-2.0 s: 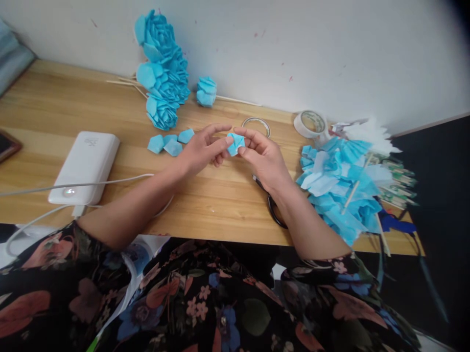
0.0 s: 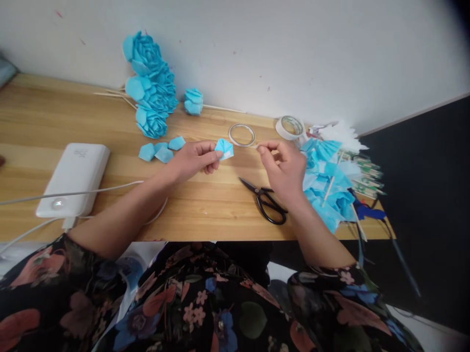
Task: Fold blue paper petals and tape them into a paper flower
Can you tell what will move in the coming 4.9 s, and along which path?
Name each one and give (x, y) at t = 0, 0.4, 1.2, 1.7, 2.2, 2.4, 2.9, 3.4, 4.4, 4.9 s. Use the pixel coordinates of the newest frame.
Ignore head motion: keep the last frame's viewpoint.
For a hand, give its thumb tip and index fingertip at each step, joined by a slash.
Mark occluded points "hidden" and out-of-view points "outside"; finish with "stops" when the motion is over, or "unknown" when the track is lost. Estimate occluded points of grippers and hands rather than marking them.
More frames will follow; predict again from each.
small white tape piece: (256, 148) (228, 148) (226, 155) (227, 156) (226, 157) hidden hidden hidden hidden hidden
left hand: (225, 156)/(215, 164) (222, 153)/(213, 163) (222, 157)/(215, 167) (222, 158)/(215, 169) (222, 157)/(215, 167) (223, 157)/(215, 166) (226, 159)/(217, 162) (224, 159)/(216, 162) (225, 160)/(217, 160) (221, 152)/(223, 151)
right hand: (259, 149)/(252, 152) (238, 146)/(231, 147) (237, 151)/(228, 153) (238, 151)/(231, 152) (236, 150)/(228, 152) (234, 152)/(227, 153) (232, 151)/(224, 152) (231, 154)/(223, 151) (227, 154)/(222, 139) (226, 154)/(225, 138)

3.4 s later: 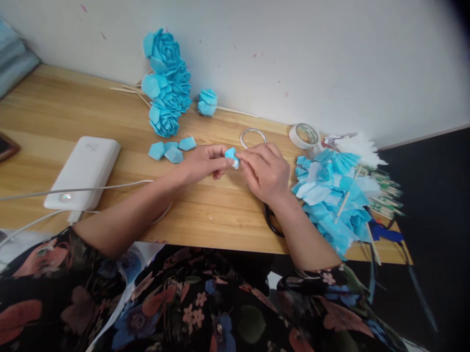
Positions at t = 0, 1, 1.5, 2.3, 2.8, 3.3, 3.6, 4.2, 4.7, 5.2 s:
folded blue paper petal: (231, 156) (235, 155) (240, 155) (240, 151) (243, 131) (240, 137) (238, 140) (240, 141) (235, 143) (234, 144)
left hand: (236, 164)/(227, 167) (236, 165)/(227, 165) (233, 156)/(235, 155) (230, 152)/(228, 148) (226, 119)/(215, 126) (229, 132)/(217, 152) (224, 134)/(220, 151) (221, 132)/(226, 140) (237, 147)/(224, 153) (234, 148)/(224, 155)
right hand: (244, 160)/(235, 156) (239, 160)/(235, 143) (238, 159)/(237, 142) (241, 154)/(239, 136) (244, 135)/(241, 114) (240, 143)/(240, 118) (236, 147)/(236, 123) (242, 145)/(240, 123) (236, 145)/(233, 128) (235, 144)/(234, 130)

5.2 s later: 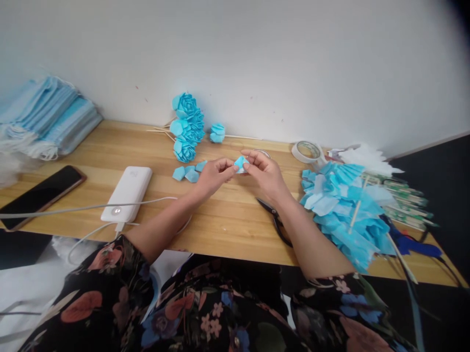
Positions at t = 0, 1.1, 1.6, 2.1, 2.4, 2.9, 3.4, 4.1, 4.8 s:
left hand: (241, 167)/(233, 173) (232, 162)/(229, 166) (234, 161)/(233, 159) (237, 166)/(237, 169) (239, 165)/(235, 168) (234, 166)/(234, 170) (233, 168)/(234, 171) (231, 166)/(232, 170) (229, 161)/(227, 167)

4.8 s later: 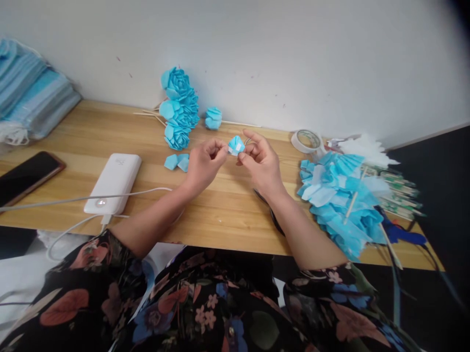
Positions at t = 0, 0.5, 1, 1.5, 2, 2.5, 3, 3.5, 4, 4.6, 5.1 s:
folded blue paper petal: (236, 146) (250, 137) (246, 140) (243, 139) (235, 146) (233, 147) (234, 148) (233, 148) (233, 148) (235, 148) (231, 155)
white tape backing scrap: hidden (242, 171) (220, 185) (216, 193) stops
left hand: (225, 149)/(223, 155) (237, 167)/(236, 172) (228, 180)/(216, 185) (234, 168)/(221, 173) (230, 150)/(231, 155) (233, 152)/(230, 154) (230, 151)/(231, 155) (233, 152)/(231, 156) (230, 151)/(230, 156) (234, 147)/(227, 155) (235, 148)/(228, 152)
right hand: (237, 154)/(240, 131) (250, 145)/(252, 129) (247, 147)/(246, 132) (244, 150)/(243, 141) (235, 154)/(235, 153) (234, 157)/(232, 156) (235, 158)/(234, 159) (236, 158)/(233, 159) (235, 158)/(232, 160) (236, 157)/(235, 158) (234, 159)/(232, 161)

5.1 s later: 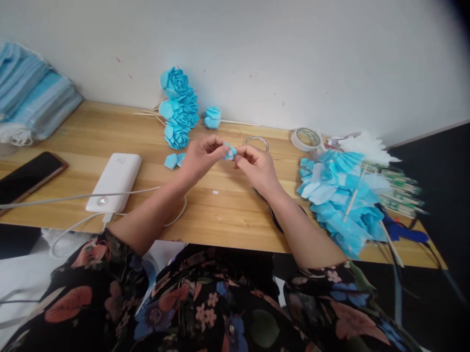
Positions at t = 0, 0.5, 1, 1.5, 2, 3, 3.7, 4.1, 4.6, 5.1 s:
folded blue paper petal: (230, 154) (230, 153) (231, 148) (227, 148) (228, 150) (228, 152) (229, 153) (229, 152) (224, 142) (223, 142)
white tape backing scrap: hidden hidden hidden hidden hidden hidden hidden hidden (243, 147) (217, 192)
left hand: (233, 146)/(227, 151) (232, 143)/(226, 153) (234, 152)/(228, 154) (229, 151)/(223, 155) (231, 153)/(226, 157) (232, 156)/(228, 158) (235, 157)/(228, 159) (233, 155)/(228, 158) (224, 146)/(218, 152) (224, 144)/(217, 151)
right hand: (233, 158)/(231, 160) (234, 155)/(234, 159) (236, 154)/(236, 157) (238, 153)/(232, 155) (236, 153)/(233, 158) (235, 155)/(234, 161) (236, 155)/(236, 162) (235, 154)/(234, 160) (241, 151)/(241, 157) (234, 172)/(224, 172)

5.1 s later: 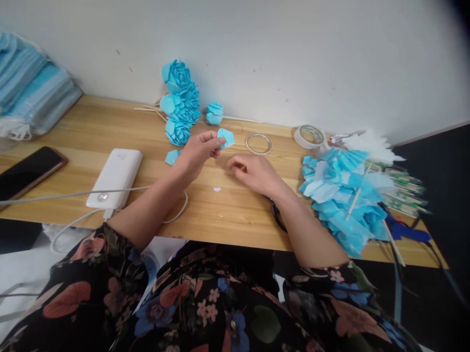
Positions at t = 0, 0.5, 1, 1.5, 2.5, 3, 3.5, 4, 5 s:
folded blue paper petal: (225, 138) (232, 148) (242, 140) (218, 137) (213, 143) (213, 143) (211, 139) (207, 137) hidden
folded blue paper petal: hidden hidden (198, 150) (198, 150) (198, 150) (198, 150) (198, 150) (198, 150) (218, 144)
left hand: (226, 140)/(219, 147) (232, 150)/(228, 153) (208, 118)/(206, 111) (177, 127)/(183, 123) (183, 140)/(188, 140) (183, 142)/(188, 141) (182, 142)/(187, 141) (175, 131)/(171, 143) (215, 136)/(213, 145)
right hand: (236, 169)/(226, 169) (240, 150)/(239, 153) (249, 144)/(248, 147) (225, 140)/(225, 142) (219, 144)/(217, 143) (225, 143)/(220, 134) (211, 143)/(212, 132) (213, 149)/(205, 146) (221, 144)/(225, 151)

